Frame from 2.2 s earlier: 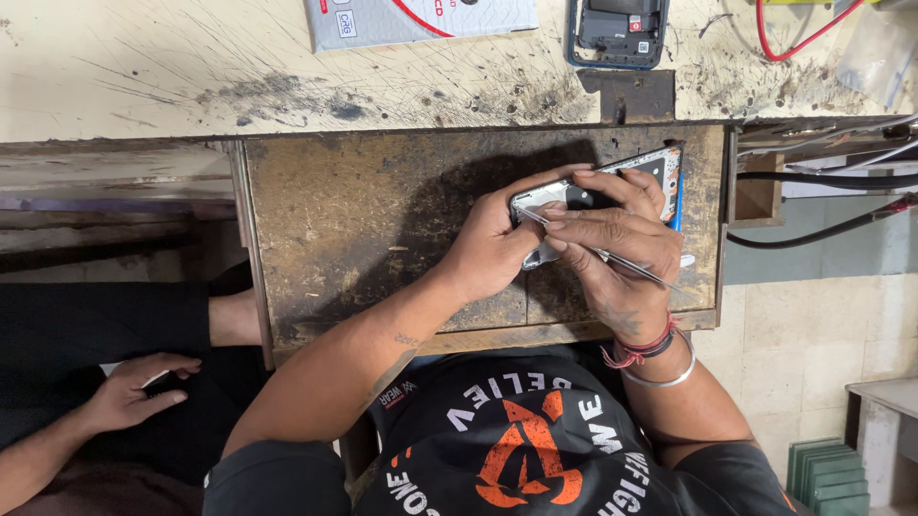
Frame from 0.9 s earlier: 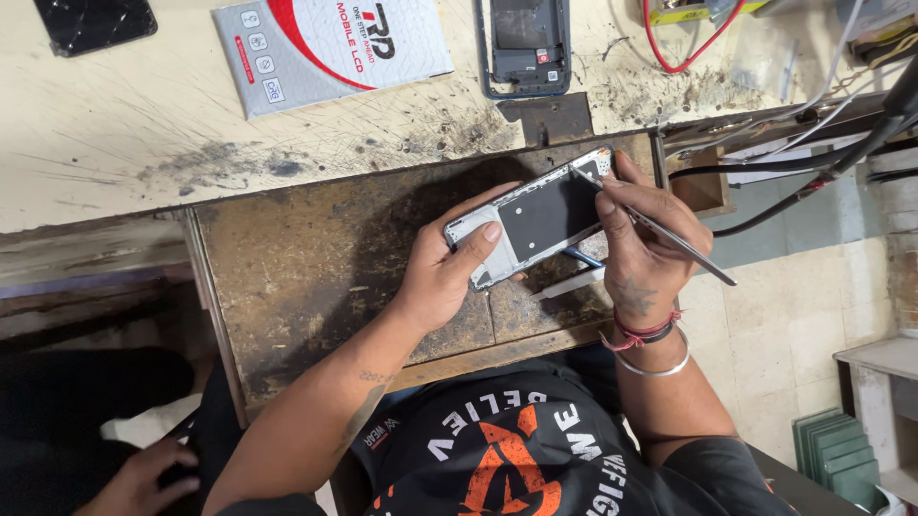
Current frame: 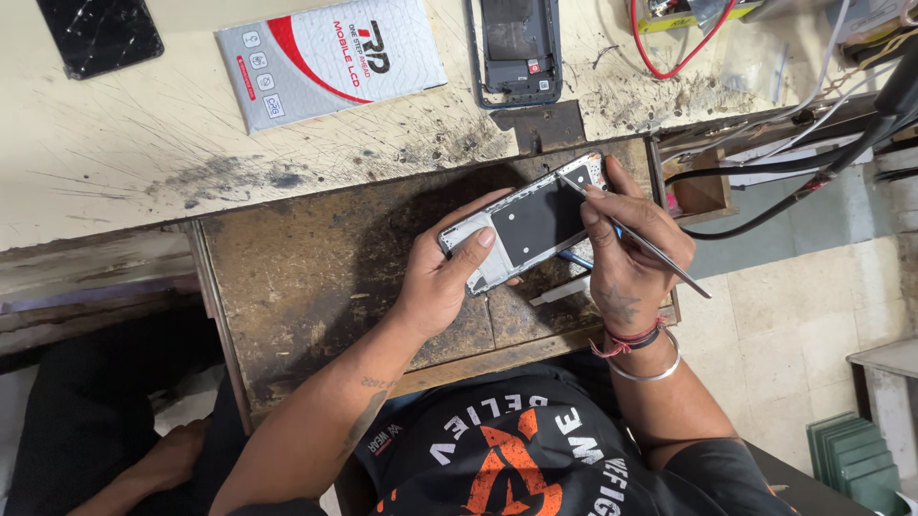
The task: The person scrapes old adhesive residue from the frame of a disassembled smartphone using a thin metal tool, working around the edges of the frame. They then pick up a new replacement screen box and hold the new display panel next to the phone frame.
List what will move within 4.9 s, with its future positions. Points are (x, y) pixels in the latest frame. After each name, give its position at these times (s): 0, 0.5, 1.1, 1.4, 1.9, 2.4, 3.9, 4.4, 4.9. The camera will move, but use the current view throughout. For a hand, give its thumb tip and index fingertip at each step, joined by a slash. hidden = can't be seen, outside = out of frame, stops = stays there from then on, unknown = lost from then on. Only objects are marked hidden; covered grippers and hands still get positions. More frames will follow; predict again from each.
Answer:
silver phone frame with black pad: (525, 222) (525, 219) (526, 219) (526, 222) (529, 226) (524, 225) (502, 224) (493, 224) (489, 226)
thin metal tweezers: (634, 235) (632, 230) (632, 229) (631, 236) (638, 237) (636, 235) (590, 244) (581, 243) (585, 237)
left hand: (489, 233)/(505, 195) (493, 222)/(508, 184) (492, 223)/(508, 184) (491, 225)/(507, 188) (495, 227)/(511, 190) (491, 225)/(508, 188) (467, 232)/(485, 198) (459, 233)/(471, 199) (456, 235)/(469, 201)
right hand: (581, 204)/(592, 193) (583, 199)/(591, 182) (582, 201)/(589, 182) (582, 206)/(586, 187) (587, 209)/(593, 191) (583, 204)/(588, 187) (555, 222)/(555, 217) (539, 228)/(540, 220) (546, 217)/(546, 208)

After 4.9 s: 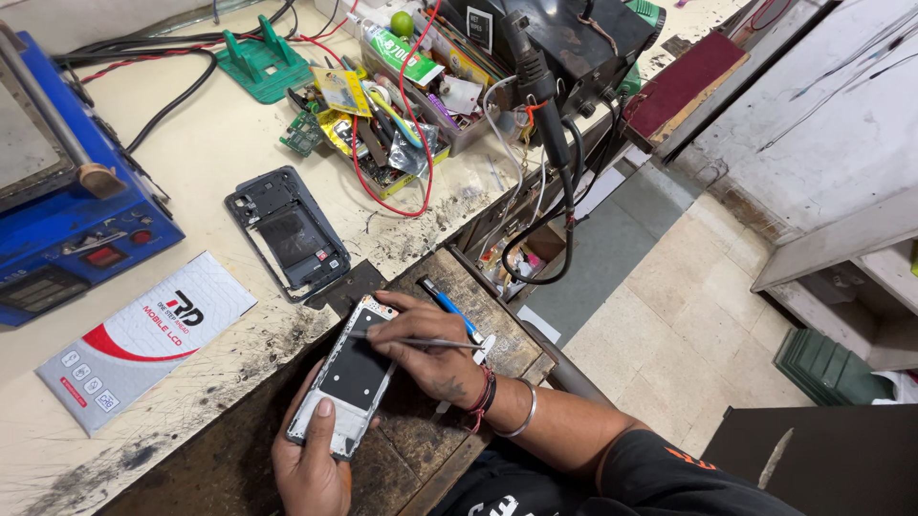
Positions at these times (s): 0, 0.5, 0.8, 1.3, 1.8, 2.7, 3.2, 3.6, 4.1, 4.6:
thin metal tweezers: (417, 341) (424, 335) (418, 339) (416, 342) (434, 327) (430, 336) (429, 338) (418, 356) stops
right hand: (379, 344)/(375, 338) (384, 335)/(382, 326) (384, 341)/(377, 337) (375, 346)/(376, 340) (392, 318)/(393, 313) (388, 333)/(388, 325) (386, 335)/(386, 327) (375, 356)/(374, 350) stops

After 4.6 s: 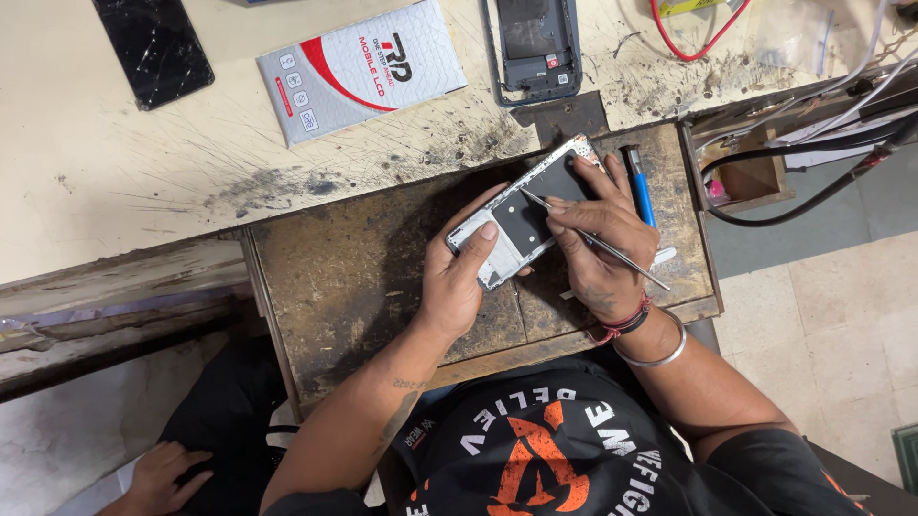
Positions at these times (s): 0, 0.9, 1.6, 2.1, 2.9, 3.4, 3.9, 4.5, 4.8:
thin metal tweezers: (597, 241) (603, 237) (581, 256) (575, 255) (574, 254) (574, 259) (575, 256) (576, 252) (644, 233)
right hand: (550, 218)/(555, 212) (553, 212)/(560, 207) (533, 234)/(535, 231) (527, 237)/(528, 235) (526, 239)/(527, 236) (526, 240)/(528, 239) (526, 241)/(527, 238) (533, 235)/(531, 234) (602, 209)/(606, 200)

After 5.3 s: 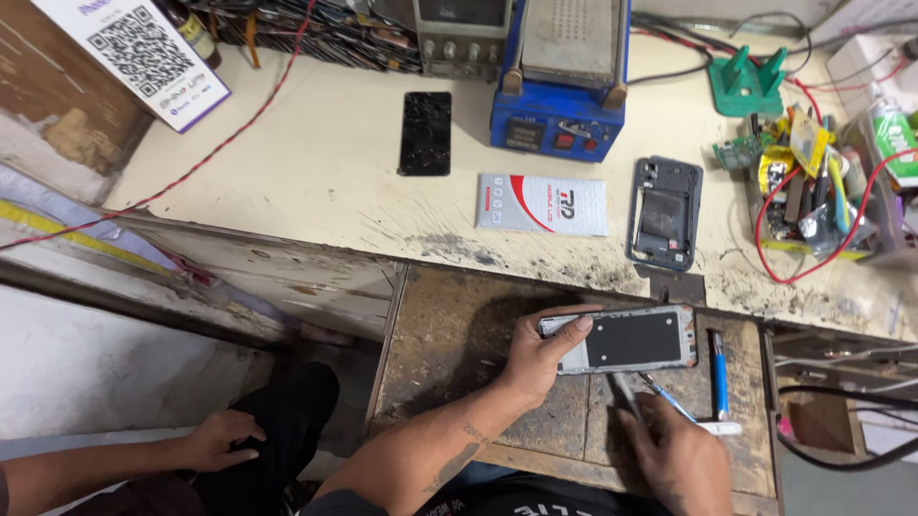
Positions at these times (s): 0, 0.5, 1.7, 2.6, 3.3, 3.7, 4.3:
silver phone frame with black pad: (618, 340) (637, 359) (580, 341) (539, 296) (562, 318) stops
left hand: (586, 322)/(596, 313) (566, 305)/(618, 320) (546, 319)/(603, 311) (499, 280)/(559, 261) (518, 304)/(582, 292) stops
right hand: (625, 417)/(643, 401) (713, 362)/(706, 341) (582, 383)/(617, 314) (505, 424)/(531, 352) (507, 404)/(538, 333) (514, 412)/(539, 344) (565, 395)/(556, 360)

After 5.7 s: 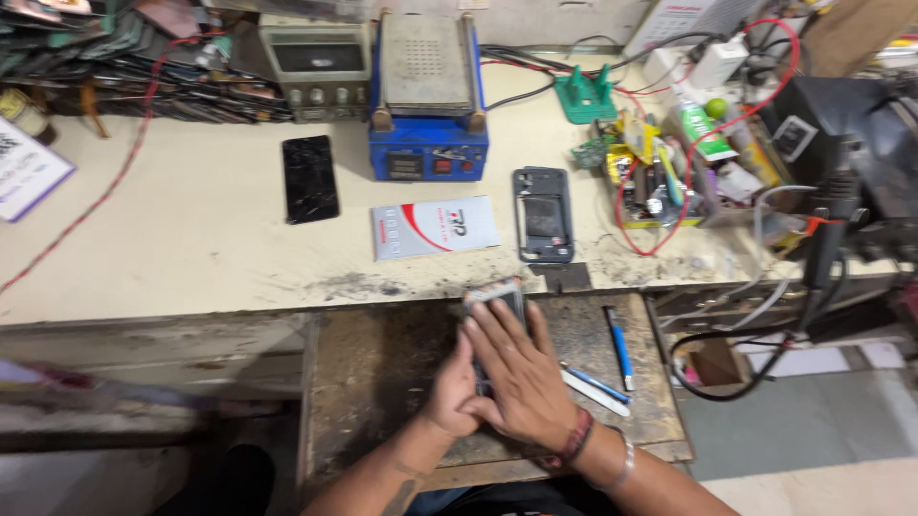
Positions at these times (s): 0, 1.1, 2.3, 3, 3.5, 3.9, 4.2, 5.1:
silver phone frame with black pad: (498, 322) (477, 315) (437, 319) (409, 303) (413, 307) (415, 313) (441, 320) (374, 288)
white and red LCD package sleeve: (435, 226) (435, 226) (435, 226) (424, 226) (434, 211) (475, 323) (488, 367) (440, 340)
left hand: (457, 331)/(504, 317) (449, 330)/(487, 298) (388, 313)/(437, 273) (370, 299)/(409, 256) (395, 302)/(414, 259) (422, 346)/(445, 275) (465, 374)/(468, 287) (391, 335)/(401, 269)
right hand: (461, 406)/(475, 321) (440, 390)/(459, 303) (456, 463)/(455, 392) (440, 256)/(441, 212) (478, 234)/(475, 220) (516, 331)/(502, 312) (527, 378)/(501, 361) (566, 432)/(547, 418)

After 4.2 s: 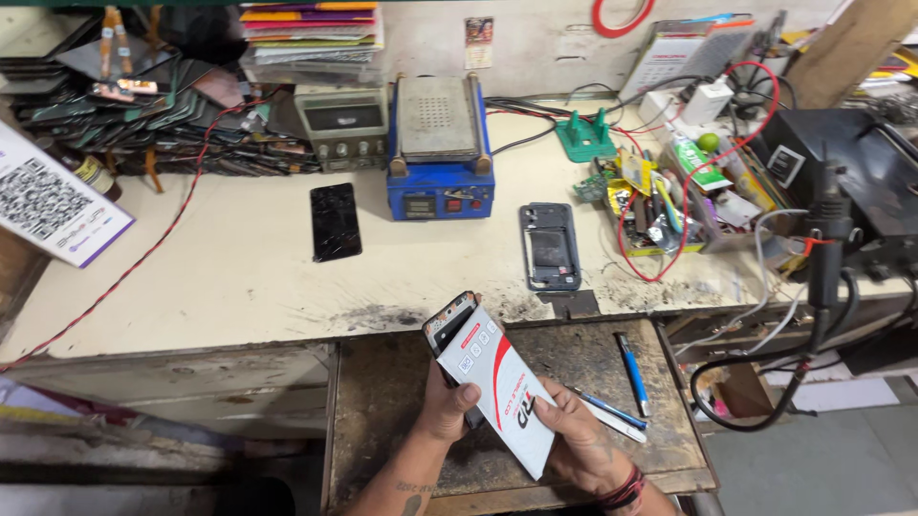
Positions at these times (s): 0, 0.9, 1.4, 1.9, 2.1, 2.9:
silver phone frame with black pad: (452, 344) (390, 315) (442, 328) (436, 352) (458, 360) (476, 379)
white and red LCD package sleeve: (499, 390) (452, 360) (474, 376) (507, 270) stops
new replacement display panel: hidden (553, 440) (525, 387) (563, 287) (554, 303) (584, 340)
left hand: (474, 393)/(478, 313) (406, 357)/(415, 299) (445, 367)/(455, 317) (437, 345)/(436, 294) (456, 361)/(472, 302) (455, 374)/(504, 326)
right hand: (537, 400)/(513, 385) (581, 458)/(562, 444) (550, 417)/(536, 394) (577, 321)/(579, 305) (570, 343)/(572, 325) (605, 343)/(601, 341)

